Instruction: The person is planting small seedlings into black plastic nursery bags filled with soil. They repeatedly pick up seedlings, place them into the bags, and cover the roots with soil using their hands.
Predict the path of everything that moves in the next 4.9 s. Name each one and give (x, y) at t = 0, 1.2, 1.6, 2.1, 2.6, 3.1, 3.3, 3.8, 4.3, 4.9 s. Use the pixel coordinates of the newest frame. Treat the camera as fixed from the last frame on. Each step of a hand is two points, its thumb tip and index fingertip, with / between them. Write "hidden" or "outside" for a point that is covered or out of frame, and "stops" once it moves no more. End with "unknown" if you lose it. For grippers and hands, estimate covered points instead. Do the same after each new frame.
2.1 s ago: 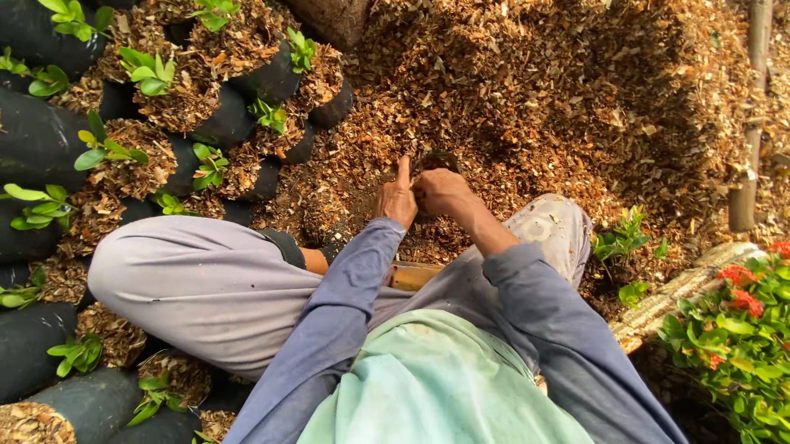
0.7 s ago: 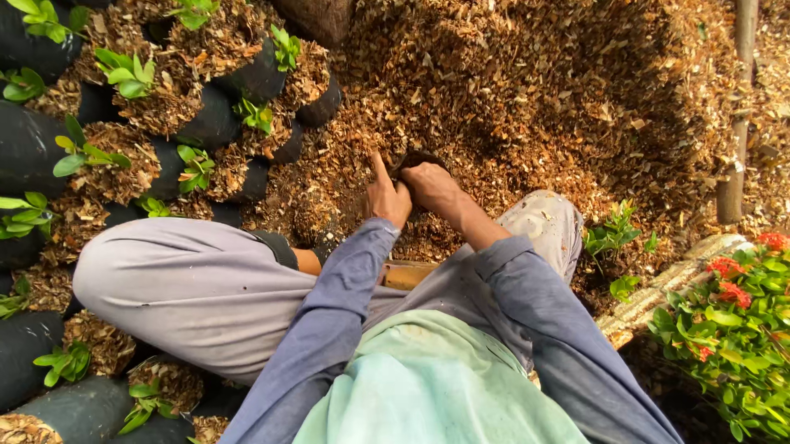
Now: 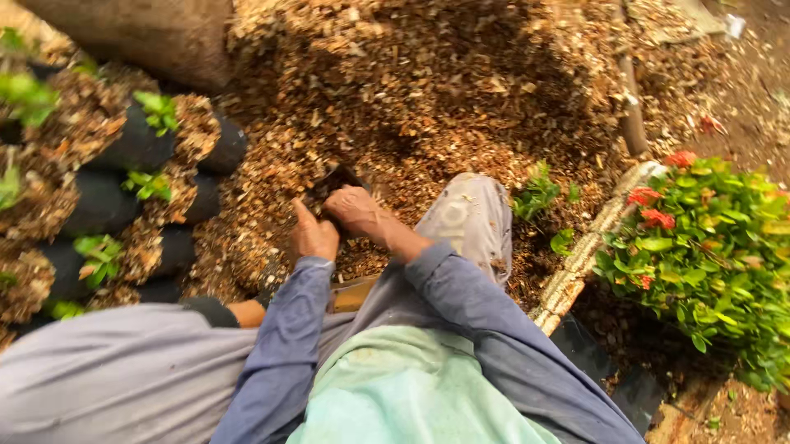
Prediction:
black nursery bag filled with soil: (338, 197) (350, 207) (342, 212) (323, 216) (350, 213) (355, 209) (351, 211) (344, 216) stops
small green seedling: (562, 243) (562, 243) (562, 243) (562, 243) (562, 243) (567, 254) (568, 251) (575, 259) (496, 244) (421, 211)
left hand: (323, 223)/(290, 199) (326, 200)/(310, 207) (311, 212)/(315, 220) (311, 222)/(308, 225) (361, 209)/(356, 210) (404, 229)/(400, 224) (415, 230)/(412, 225) (446, 245)/(447, 237) (487, 269)/(489, 246) (431, 246)/(432, 226)
right hand: (340, 219)/(335, 214) (422, 137)/(430, 109) (336, 218)/(325, 206) (332, 220)/(315, 202) (548, 275)/(546, 278) (544, 272)/(550, 281) (544, 270)/(552, 276) (550, 271)/(553, 268) (504, 277)/(503, 254) (539, 259)/(537, 249)

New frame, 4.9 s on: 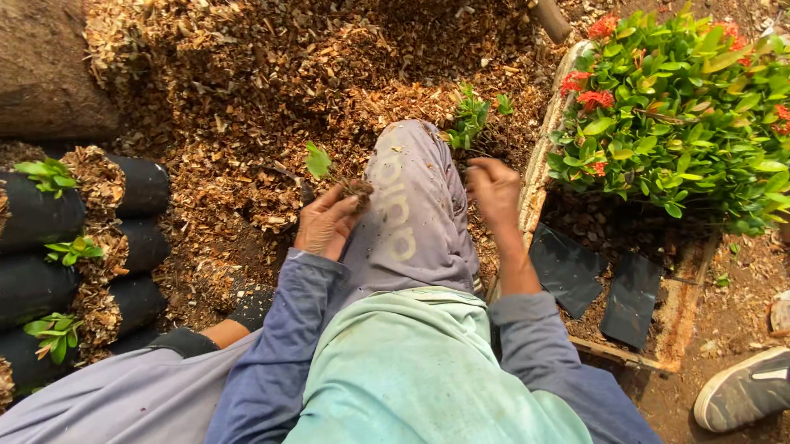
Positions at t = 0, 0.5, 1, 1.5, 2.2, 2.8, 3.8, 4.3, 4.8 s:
small green seedling: (331, 171) (329, 172) (331, 171) (346, 180) (298, 173) (319, 158) (199, 174) (179, 192) (162, 180)
small seedling with a yellowish leaf: hidden (472, 151) (512, 135) (495, 133) (460, 142) (384, 137) (206, 155) (173, 180) (164, 159)
left hand: (353, 202)/(352, 182) (353, 203)/(347, 186) (354, 200)/(351, 182) (370, 210)/(382, 196) (326, 188)/(333, 176) (339, 199)/(348, 169) (266, 217)/(237, 186) (253, 225)/(219, 194) (226, 230)/(193, 198)
right hand: (469, 175)/(464, 166) (492, 161)/(491, 156) (534, 146)/(530, 149) (482, 161)/(474, 159) (447, 163)/(440, 152) (382, 190)/(380, 186) (268, 214)/(259, 202) (251, 224)/(240, 216) (235, 222)/(217, 205)

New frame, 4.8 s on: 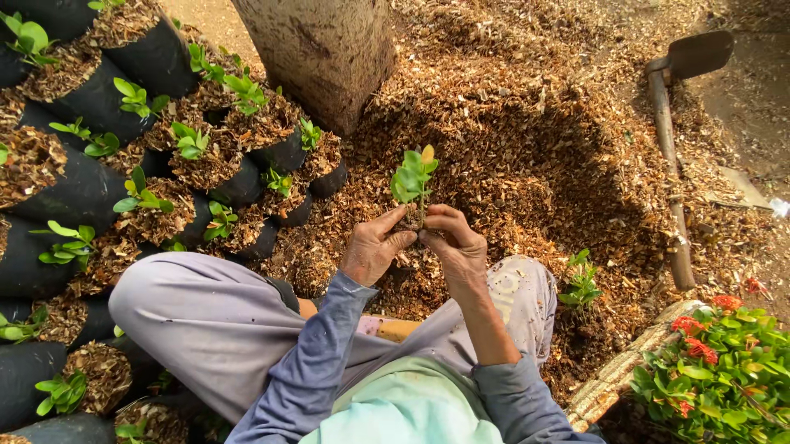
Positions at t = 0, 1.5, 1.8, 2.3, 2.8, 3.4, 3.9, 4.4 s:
black nursery bag filled with soil: (401, 265) (401, 265) (401, 265) (399, 245) (401, 248) (411, 253) (407, 251) (416, 250)
small green seedling: (412, 185) (421, 171) (398, 184) (357, 196) (369, 204) (409, 236) (406, 235) (413, 234)
small seedling with a yellowish leaf: (423, 175) (420, 157) (401, 172) (354, 192) (367, 201) (411, 236) (407, 234) (415, 233)
left hand: (416, 238)/(406, 205) (419, 222)/(421, 199) (403, 209)/(405, 202) (386, 221)/(383, 217) (393, 225)/(386, 220) (403, 239)/(409, 234) (398, 242)/(404, 237) (413, 244)/(410, 225)
right hand: (427, 238)/(430, 221) (425, 230)/(428, 198) (413, 227)/(410, 207) (413, 262)/(412, 244) (408, 259)/(413, 251) (411, 239)/(412, 233) (419, 243)/(415, 242) (478, 229)/(486, 210)

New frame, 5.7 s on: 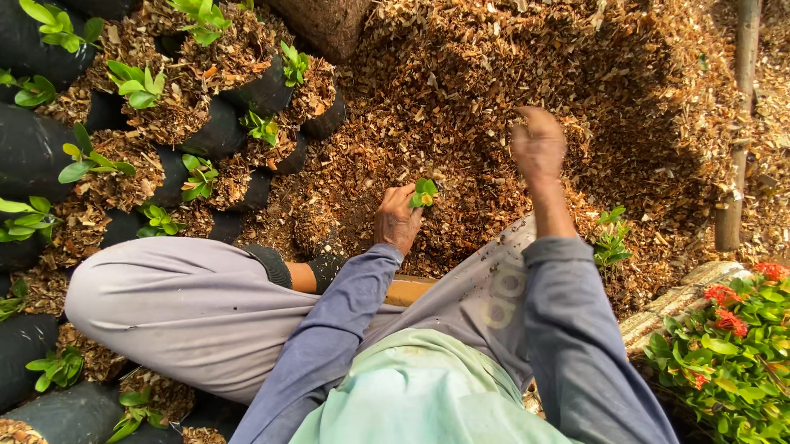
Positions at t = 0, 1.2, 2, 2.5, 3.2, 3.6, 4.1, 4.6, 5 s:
black nursery bag filled with soil: (426, 207) (408, 221) (411, 217) (407, 214) (407, 213) (408, 210) (407, 216) (404, 207) (406, 213)
small green seedling: (423, 194) (403, 208) (406, 218) (407, 216) (409, 207) (399, 195) (404, 215) (399, 213) (410, 224)
small seedling with a yellowish leaf: (426, 195) (404, 207) (409, 217) (408, 214) (408, 206) (399, 193) (404, 214) (399, 213) (410, 223)
left hand: (422, 204)/(422, 192) (410, 186)/(408, 171) (410, 178)/(404, 188) (387, 180)/(382, 170) (417, 205)/(402, 189) (406, 199)/(392, 178) (400, 191)/(407, 188) (401, 187)/(404, 186) (399, 184)/(405, 171)
right hand: (500, 134)/(508, 118) (421, 228)/(426, 197) (425, 221)/(421, 206) (425, 215)/(420, 182) (462, 203)/(463, 199) (436, 209)/(438, 183) (411, 218)/(412, 212) (410, 221)/(406, 201) (417, 231)/(416, 204)

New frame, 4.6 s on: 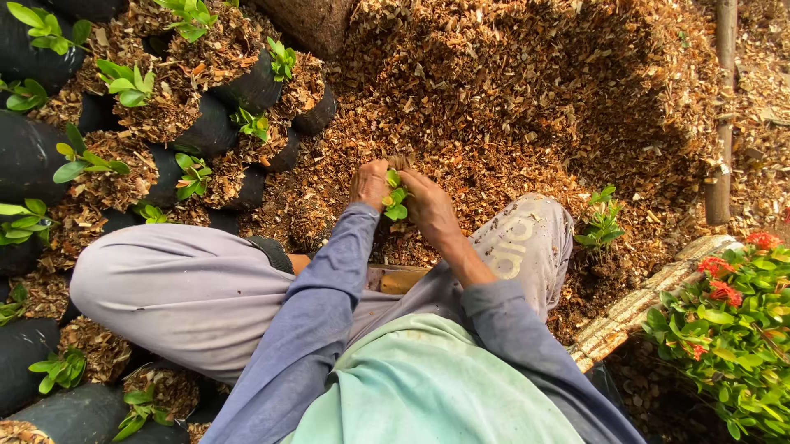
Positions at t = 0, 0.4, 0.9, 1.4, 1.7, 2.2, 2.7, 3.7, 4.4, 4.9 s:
black nursery bag filled with soil: (400, 190) (402, 195) (397, 189) (392, 198) (398, 195) (395, 192) (394, 195) (381, 194) (382, 202) (383, 202)
small green seedling: (395, 197) (407, 206) (403, 184) (397, 182) (398, 178) (393, 187) (394, 195) (383, 172) (385, 184) (386, 192)
small seedling with a yellowish leaf: (395, 197) (407, 205) (404, 183) (399, 179) (399, 177) (394, 185) (393, 194) (384, 172) (386, 184) (385, 192)
left hand: (396, 174)/(399, 172) (393, 170)/(399, 157) (380, 170)/(382, 155) (361, 187)/(366, 164) (390, 185)/(401, 162) (390, 159)/(394, 148) (395, 171)/(389, 163) (390, 179)/(381, 175) (383, 198)/(370, 174) (381, 189)/(387, 179)
right hand: (406, 202)/(401, 183) (414, 211)/(411, 184) (413, 192)/(403, 173) (440, 157)/(447, 141) (434, 197)/(444, 193) (409, 198)/(403, 176) (404, 195)/(400, 178) (457, 207)/(454, 201) (478, 154)/(484, 136) (461, 169)/(457, 164)

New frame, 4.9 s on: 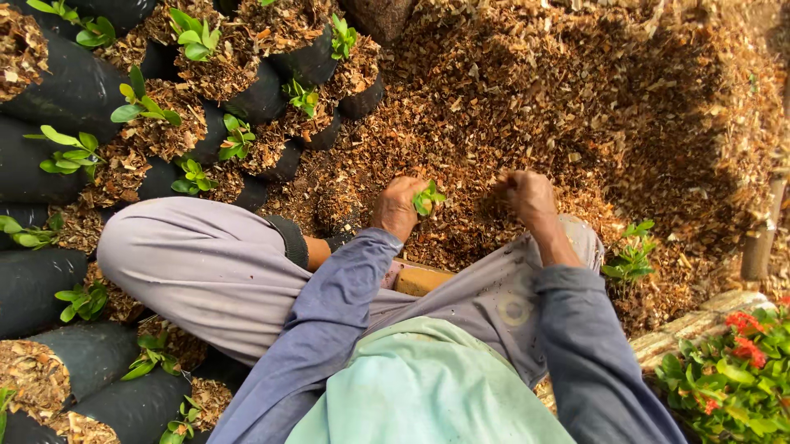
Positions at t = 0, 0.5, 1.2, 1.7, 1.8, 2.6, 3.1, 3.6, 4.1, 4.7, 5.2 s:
black nursery bag filled with soil: (421, 207) (430, 210) (426, 193) (433, 201) (433, 195) (61, 15) (105, 39) hidden hidden hidden hidden
small green seedling: (427, 199) (430, 211) (427, 181) (448, 196) (455, 195) outside outside hidden hidden hidden hidden
small seedling with a yellowish leaf: (427, 199) (430, 211) (427, 181) (448, 195) (453, 194) outside outside hidden hidden hidden hidden
flat empty black plastic bag: hidden hidden hidden hidden hidden hidden hidden outside outside (676, 364) (512, 184)
left hand: (421, 193)/(430, 185) (424, 198)/(430, 189) (411, 175)/(417, 176) (206, 148)/(171, 117) (117, 110)/(72, 83) (173, 118)/(160, 101) (160, 112)/(139, 95) (508, 314)/(519, 289) (544, 304)/(543, 293) (590, 327)/(593, 310) (465, 163)/(461, 179)
right hand: (505, 188)/(502, 181) (431, 184)/(412, 158) (445, 189)/(464, 148) (455, 193)/(461, 182) (455, 190)/(459, 183) outside (219, 61)/(225, 28) (562, 357)/(578, 342) outside (621, 356)/(628, 363) (513, 226)/(508, 213)

